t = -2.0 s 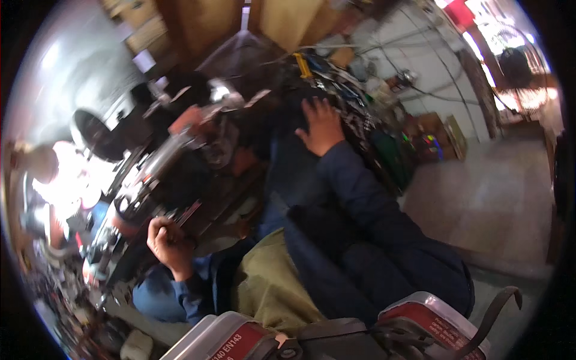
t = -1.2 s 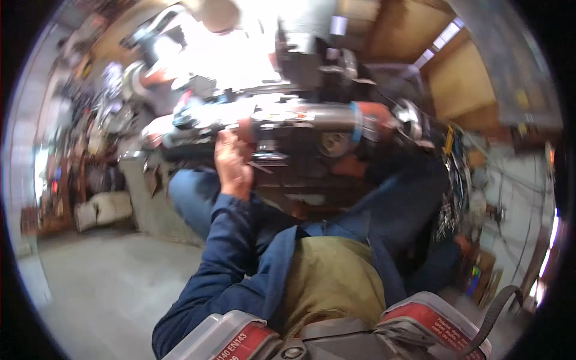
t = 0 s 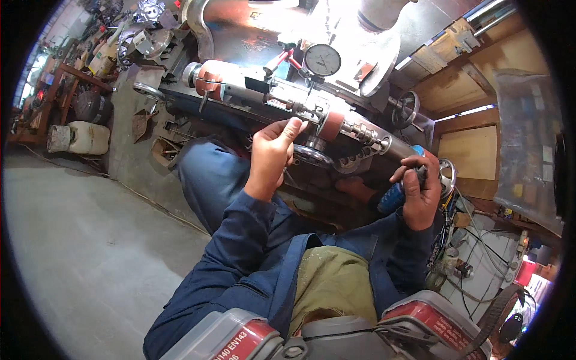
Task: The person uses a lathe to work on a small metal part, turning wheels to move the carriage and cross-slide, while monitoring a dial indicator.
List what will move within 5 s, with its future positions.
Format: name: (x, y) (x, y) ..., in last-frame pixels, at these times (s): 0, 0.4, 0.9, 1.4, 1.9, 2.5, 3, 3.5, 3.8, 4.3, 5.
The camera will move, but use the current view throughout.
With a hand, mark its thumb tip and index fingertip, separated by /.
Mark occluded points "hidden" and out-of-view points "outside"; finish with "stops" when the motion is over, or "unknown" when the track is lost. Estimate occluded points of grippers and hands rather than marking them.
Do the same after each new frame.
blue and black cordless drill: (402, 189) (355, 174) (262, 116) (268, 114) (283, 120) (301, 121) (301, 117) (286, 119) (275, 113) (276, 111) (284, 114)
steel camshaft: (356, 131) (356, 131) (356, 131) (350, 129) (350, 131) (351, 131) (352, 131) (350, 129) (352, 129) (347, 128) (343, 129)
left hand: (295, 120)/(303, 124) (352, 195)/(354, 166) (269, 123)/(260, 101) (288, 120)/(272, 102) (304, 125)/(287, 104) (317, 127)/(301, 107) (318, 124)/(303, 106) (308, 121)/(291, 103) (297, 117)/(278, 101) (297, 115)/(280, 99) (305, 119)/(288, 104)
right hand: (406, 173)/(404, 163) (405, 177)/(416, 154) (452, 163)/(449, 152) (438, 181)/(439, 172) (442, 174)/(436, 169) (443, 175)/(437, 169) (444, 175)/(438, 171) (454, 188)/(444, 177) (452, 190)/(449, 185) (437, 172)/(436, 166) (431, 182)/(430, 176)

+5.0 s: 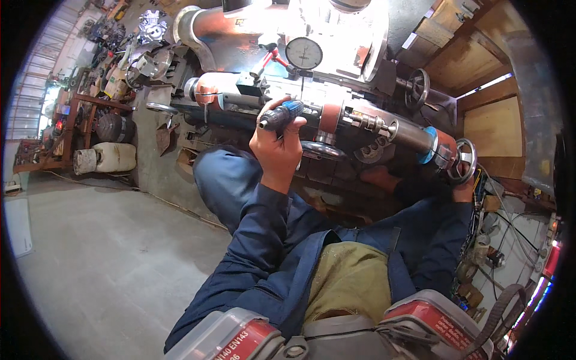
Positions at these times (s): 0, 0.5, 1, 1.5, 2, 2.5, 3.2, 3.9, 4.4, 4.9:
blue and black cordless drill: (282, 114) (293, 120) (292, 120) (276, 120) (276, 119) (275, 119) (277, 118) (290, 118) (294, 118) (275, 122)
left hand: (303, 116)/(284, 103) (307, 117)/(287, 102) (306, 119)/(289, 103) (296, 118)/(274, 103) (298, 118)/(270, 102) (298, 117)/(270, 101) (299, 117)/(273, 101) (308, 117)/(288, 102) (308, 119)/(289, 104) (298, 119)/(268, 105)
right hand: (457, 166)/(456, 160) (458, 159)/(458, 153) (458, 160)/(457, 155) (482, 166)/(477, 163) (462, 177)/(460, 176) (472, 147)/(467, 143) (459, 180)/(458, 172) (458, 160)/(457, 156) (456, 161)/(456, 157) (464, 182)/(463, 177)

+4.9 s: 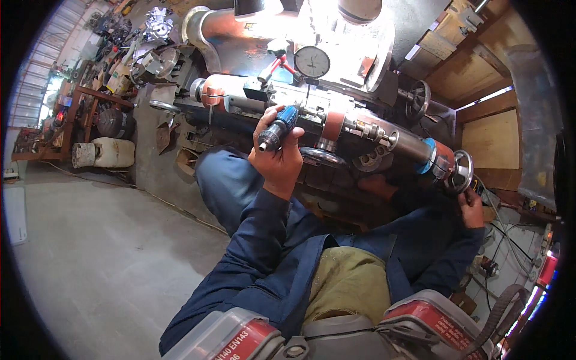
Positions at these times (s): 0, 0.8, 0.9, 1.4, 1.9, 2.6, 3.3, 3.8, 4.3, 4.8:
blue and black cordless drill: (280, 128) (281, 126) (281, 126) (360, 169) (393, 241) hidden hidden hidden hidden hidden
thin metal hex key: hidden hidden hidden hidden hidden (361, 232) (359, 179) (351, 109) (360, 109) (358, 114)
left hand: (302, 126)/(274, 111) (303, 127)/(276, 110) (303, 126)/(276, 110) (372, 187)/(360, 168) (401, 238)/(389, 243) (350, 228)/(352, 231) (358, 108)/(356, 99) (354, 118)/(347, 108) (362, 117)/(357, 108) (359, 111)/(365, 111)
right hand: (460, 193)/(459, 187) (456, 185)/(454, 183) (458, 192)/(457, 188) (461, 165)/(459, 161) (416, 214)/(405, 211) (367, 232)/(370, 226) (457, 265)/(460, 268) (470, 157)/(472, 150) (464, 153)/(465, 149) (461, 150)/(461, 149)

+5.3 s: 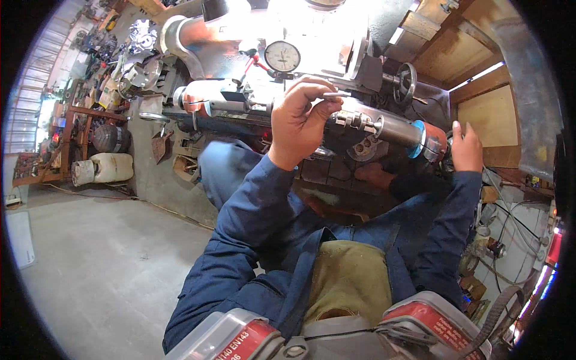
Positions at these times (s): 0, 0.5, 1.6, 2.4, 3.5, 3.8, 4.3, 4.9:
thin metal hex key: (335, 94) (339, 90) (343, 95) (342, 97) (283, 81) (290, 80) (288, 97) (277, 100)
left hand: (338, 102)/(334, 98) (338, 97)/(330, 92) (335, 102)/(339, 98) (345, 104)/(337, 101) (292, 89)/(283, 86) (293, 87)/(281, 73) (267, 84)/(283, 88) (291, 103)/(292, 104)
right hand: (457, 122)/(466, 122) (449, 168)/(453, 165) (447, 165)/(459, 161) (455, 122)/(458, 116) (462, 147)/(470, 135) (461, 149)/(470, 136) (461, 150)/(471, 138) (465, 141)/(468, 130)

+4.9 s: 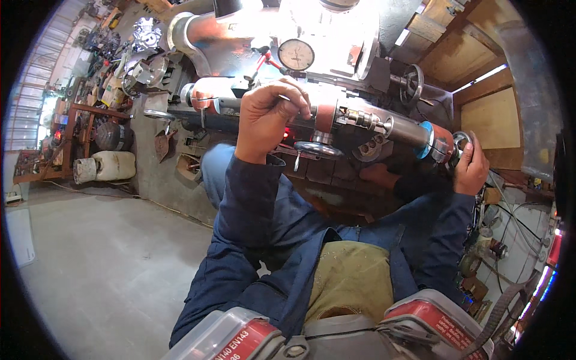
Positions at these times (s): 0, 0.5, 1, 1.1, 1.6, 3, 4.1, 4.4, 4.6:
thin metal hex key: (290, 99) (273, 93) (287, 89) (289, 91) (297, 96) (300, 88) (229, 80) (254, 93) (268, 92)
left hand: (305, 103)/(305, 104) (246, 85)/(250, 67) (245, 64)/(252, 62) (250, 65)/(256, 64) (278, 69)/(277, 69) (307, 103)/(303, 90) (230, 88)/(227, 74) (229, 85)/(232, 71) (231, 83)/(237, 74)
right hand: (469, 142)/(472, 131) (467, 156)/(476, 144) (447, 165)/(457, 155) (443, 163)/(453, 152) (445, 153)/(449, 150) (444, 154)/(451, 149) (463, 178)/(467, 168) (473, 162)/(476, 155) (475, 150)/(476, 142)

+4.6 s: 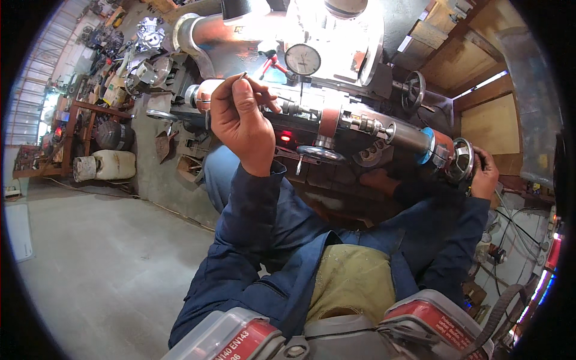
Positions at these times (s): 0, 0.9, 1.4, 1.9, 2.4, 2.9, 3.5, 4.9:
thin metal hex key: (275, 95) (301, 102) (300, 92) (317, 77) (305, 80) (249, 89) (282, 98) (313, 87)
left hand: (238, 85)/(244, 76) (276, 74)/(282, 79) (306, 71)/(298, 83) (316, 86)/(312, 82) (307, 89)/(303, 84) (245, 97)/(237, 82) (256, 87)/(257, 80) (318, 96)/(313, 92)
right hand: (475, 156)/(476, 148) (467, 157)/(475, 143) (467, 158)/(475, 145) (466, 159)/(476, 146) (477, 166)/(478, 157) (466, 148)/(466, 142) (452, 167)/(451, 163) (453, 161)/(453, 158)

